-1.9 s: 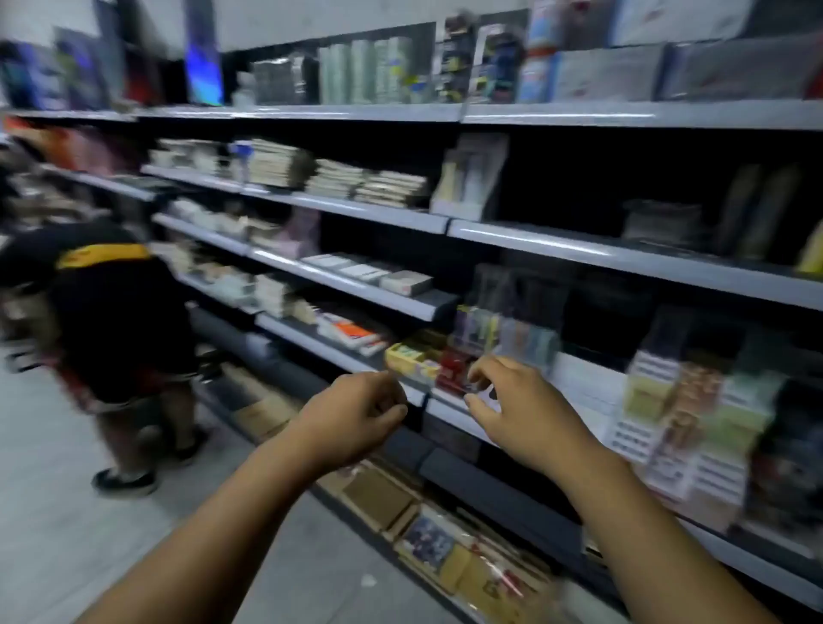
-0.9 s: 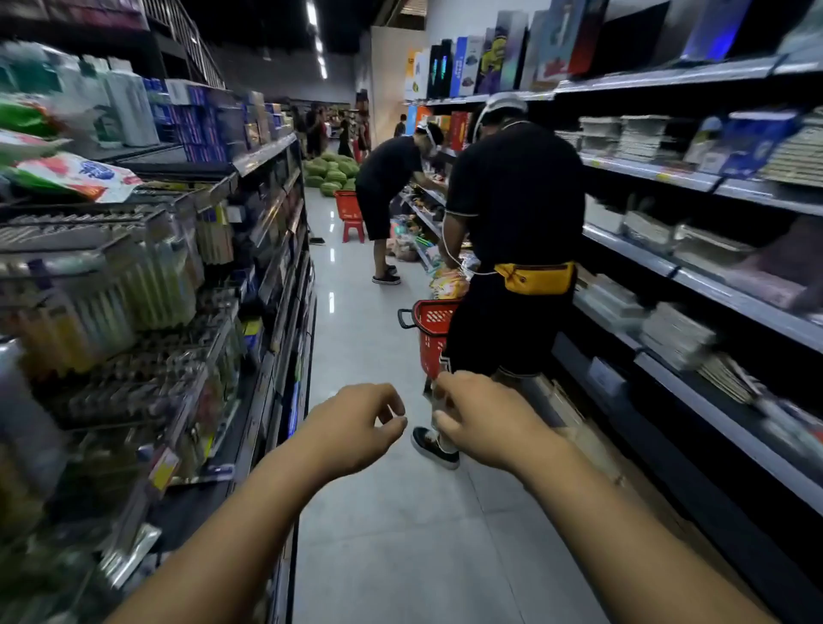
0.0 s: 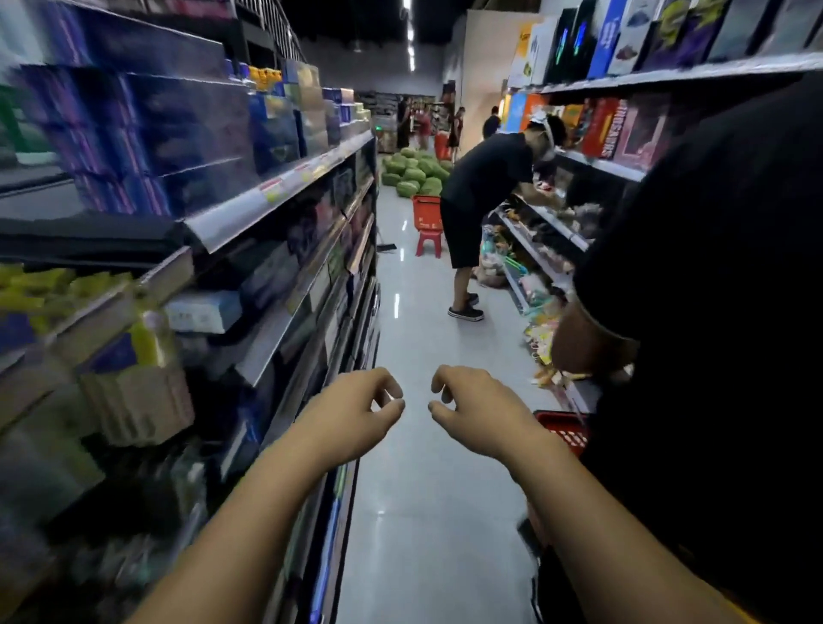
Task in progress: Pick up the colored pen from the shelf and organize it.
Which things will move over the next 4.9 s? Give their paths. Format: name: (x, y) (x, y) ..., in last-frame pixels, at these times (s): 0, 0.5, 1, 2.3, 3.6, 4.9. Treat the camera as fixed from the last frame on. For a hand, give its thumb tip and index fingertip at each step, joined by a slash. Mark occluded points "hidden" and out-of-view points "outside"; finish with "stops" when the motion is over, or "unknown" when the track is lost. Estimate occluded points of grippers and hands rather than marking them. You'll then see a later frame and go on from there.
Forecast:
bunch of pastel-capped pencil lead tubes: hidden hidden hidden (741, 166) (804, 194) (799, 192)
left hand: (404, 400)/(401, 402) (404, 277)/(403, 279) (448, 219)/(448, 221) (674, 176)/(674, 178) (819, 208)/(820, 208) (814, 209)/(821, 203)
right hand: (432, 398)/(436, 387) (416, 281)/(420, 279) (461, 226)/(464, 226) (684, 181)/(691, 180) outside outside

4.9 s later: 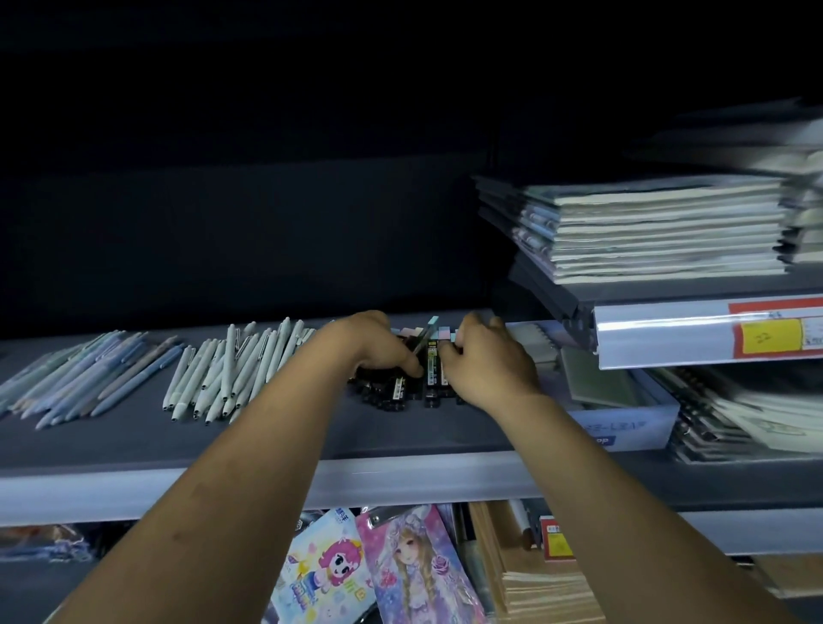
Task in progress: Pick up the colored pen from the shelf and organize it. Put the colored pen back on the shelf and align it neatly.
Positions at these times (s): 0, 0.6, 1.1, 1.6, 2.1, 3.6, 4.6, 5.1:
bunch of pastel-capped pencil lead tubes: (401, 367) (403, 364) (403, 353) (400, 336) (353, 341) (338, 330) outside hidden
left hand: (424, 372)/(390, 341) (413, 365)/(387, 363) (419, 362)/(371, 341) (419, 364)/(387, 327) (391, 343)/(386, 318) (409, 369)/(404, 358) outside unknown
right hand: (447, 340)/(462, 337) (443, 339)/(461, 334) (440, 342)/(459, 335) (412, 289)/(414, 320) (354, 333)/(381, 265) (316, 293)/(324, 291) outside unknown

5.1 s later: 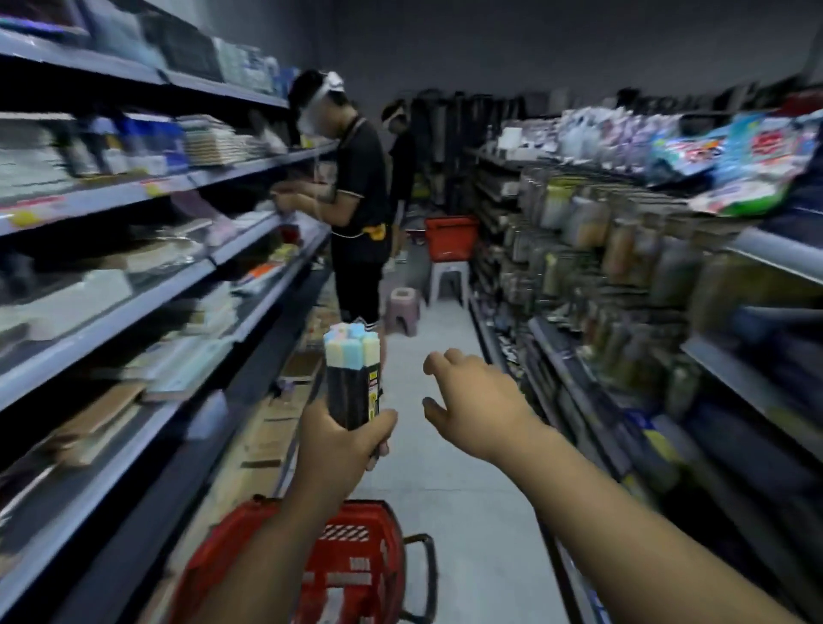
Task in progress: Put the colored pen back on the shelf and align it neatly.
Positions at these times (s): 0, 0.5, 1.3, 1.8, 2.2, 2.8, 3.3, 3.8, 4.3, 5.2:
bunch of pastel-capped pencil lead tubes: (354, 378) (491, 310) (469, 222) (447, 206) (435, 190) (401, 180) (372, 177) (354, 181) (331, 189) (325, 188)
left hand: (396, 411)/(378, 431) (513, 332)/(504, 330) (482, 230)/(477, 229) (457, 209)/(450, 210) (441, 197)/(440, 196) (409, 185)/(407, 187) (379, 180)/(379, 181) (361, 183)/(359, 186) (338, 191)/(337, 192) (331, 192)/(331, 193)
right hand: (423, 392)/(427, 361) (528, 330)/(529, 316) (490, 238)/(491, 234) (461, 215)/(462, 212) (448, 197)/(448, 195) (409, 188)/(407, 186) (376, 180)/(373, 178) (357, 181)/(354, 182) (334, 182)/(334, 185) (327, 187)/(331, 187)

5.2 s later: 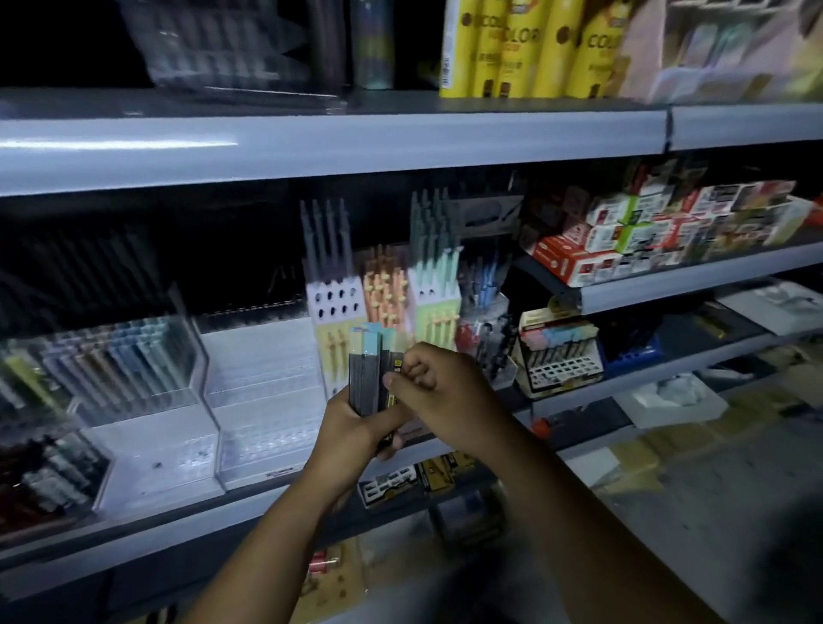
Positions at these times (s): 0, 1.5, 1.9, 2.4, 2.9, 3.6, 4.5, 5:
bunch of pastel-capped pencil lead tubes: (373, 373) (555, 363) (555, 361) (555, 365) (557, 368) (552, 361) (567, 354) (567, 366)
cream-capped pencil lead tube: hidden (626, 341) (605, 336) (598, 339) (594, 347) (593, 346) (602, 341) (602, 341)
left hand: (409, 404)/(401, 412) (575, 377)/(579, 387) (576, 375)/(577, 385) (576, 377)/(577, 388) (579, 384)/(580, 393) (576, 375)/(574, 390) (596, 366)/(596, 384) (595, 371)/(601, 393)
right hand: (386, 374)/(411, 388) (624, 341)/(625, 347) (602, 335)/(605, 344) (595, 338)/(599, 342) (589, 346)/(595, 356) (588, 346)/(593, 359) (592, 346)/(589, 353) (590, 353)/(585, 360)

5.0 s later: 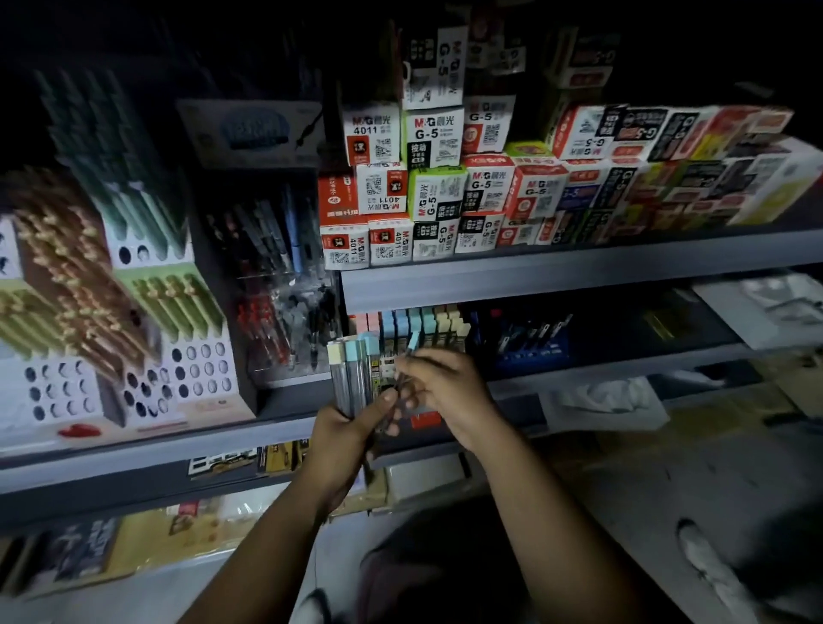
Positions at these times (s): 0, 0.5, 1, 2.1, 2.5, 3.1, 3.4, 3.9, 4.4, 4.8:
bunch of pastel-capped pencil lead tubes: (354, 378) (360, 384) (345, 394) (336, 391) (338, 383) (348, 382) (347, 386) (328, 390) stops
teal-capped pencil lead tube: (404, 368) (404, 377) (446, 338) (433, 340) (433, 343) hidden hidden hidden hidden hidden
teal-capped pencil lead tube: hidden hidden hidden hidden hidden (379, 382) (391, 380) (432, 341) (430, 341) (423, 344)
left hand: (390, 391)/(398, 422) (402, 401)/(394, 444) (382, 410)/(385, 437) (357, 411)/(365, 421) (362, 401)/(369, 404) (378, 397)/(388, 401) (375, 405)/(386, 408) (355, 407)/(363, 413) (356, 404)/(361, 409) (359, 401)/(363, 413)
right hand: (397, 364)/(395, 370) (398, 366)/(402, 377) (450, 329)/(445, 336) (425, 335)/(438, 338) (423, 343)/(436, 350) (376, 357)/(384, 369) (392, 363)/(392, 372) (435, 337)/(437, 339) (427, 337)/(431, 347) (414, 335)/(424, 341)

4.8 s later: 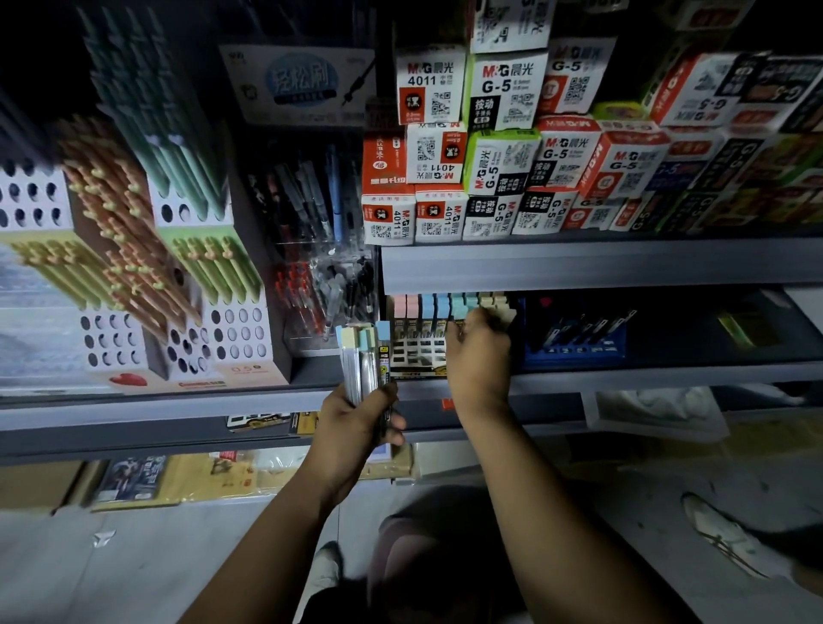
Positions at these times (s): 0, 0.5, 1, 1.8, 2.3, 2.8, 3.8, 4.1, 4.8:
bunch of pastel-capped pencil lead tubes: (364, 364) (364, 366) (361, 381) (365, 345) (357, 363) (345, 362) (325, 358) (324, 359) (332, 358)
blue-capped pencil lead tube: hidden hidden hidden (389, 343) (386, 365) (396, 359) (447, 325) (450, 321) (441, 325)
left hand: (391, 384)/(394, 396) (390, 389)/(393, 403) (390, 403)/(394, 413) (390, 368)/(397, 371) (385, 391)/(388, 402) (374, 388)/(377, 407) (359, 379)/(347, 408) (357, 383)/(347, 402) (359, 387)/(354, 405)
right hand: (455, 319)/(465, 325) (450, 331)/(458, 347) (450, 324)/(462, 337) (415, 328)/(412, 334) (385, 357)/(394, 358) (407, 343)/(410, 340) (457, 316)/(457, 324) (451, 315)/(456, 330) (441, 322)/(441, 344)

